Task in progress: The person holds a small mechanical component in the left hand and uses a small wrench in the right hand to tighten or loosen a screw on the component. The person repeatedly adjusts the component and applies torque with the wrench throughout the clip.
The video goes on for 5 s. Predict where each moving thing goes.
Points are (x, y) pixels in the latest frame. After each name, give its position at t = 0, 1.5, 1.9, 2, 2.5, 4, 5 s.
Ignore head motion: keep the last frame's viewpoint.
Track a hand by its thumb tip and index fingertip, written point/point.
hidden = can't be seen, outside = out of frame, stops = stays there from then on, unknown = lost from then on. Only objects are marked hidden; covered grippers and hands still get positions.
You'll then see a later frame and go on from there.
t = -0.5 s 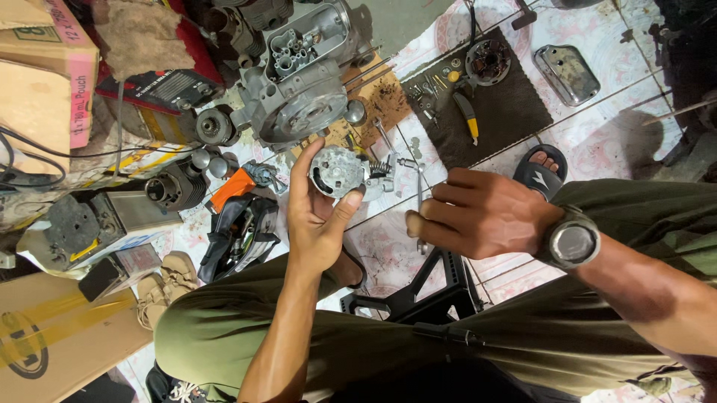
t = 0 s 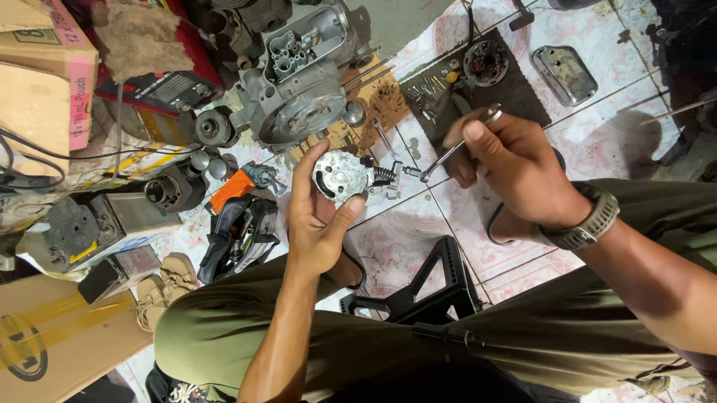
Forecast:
silver metal carburetor-like component with spring: (348, 177) (351, 178) (349, 176) (350, 176) (353, 180) (345, 174) (363, 181)
small silver combination wrench: (459, 143) (414, 203) (414, 187) (418, 182) (437, 152) (411, 203) (456, 134)
left hand: (350, 199)/(313, 144) (352, 198)/(314, 142) (351, 195)/(313, 142) (351, 197)/(315, 142) (360, 203)/(330, 149) (348, 193)/(308, 140) (372, 203)/(343, 150)
right hand: (473, 123)/(449, 148) (416, 205)/(411, 205) (420, 198)/(407, 196) (426, 191)/(411, 192) (433, 155)/(437, 138) (415, 216)/(394, 213) (454, 140)/(483, 84)

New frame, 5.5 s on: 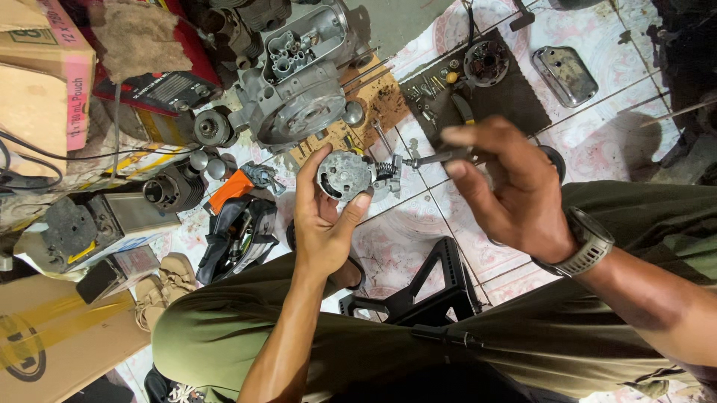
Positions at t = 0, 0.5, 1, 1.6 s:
silver metal carburetor-like component with spring: (353, 178) (337, 172) (354, 181) (391, 200)
small silver combination wrench: (447, 156) (402, 178) (422, 155) (452, 148)
left hand: (362, 197)/(326, 149) (345, 186)/(306, 153) (345, 197)/(334, 165) (389, 212)/(376, 176)
right hand: (455, 169)/(452, 134) (415, 223)/(396, 212) (441, 160)/(433, 151) (465, 133)/(457, 136)

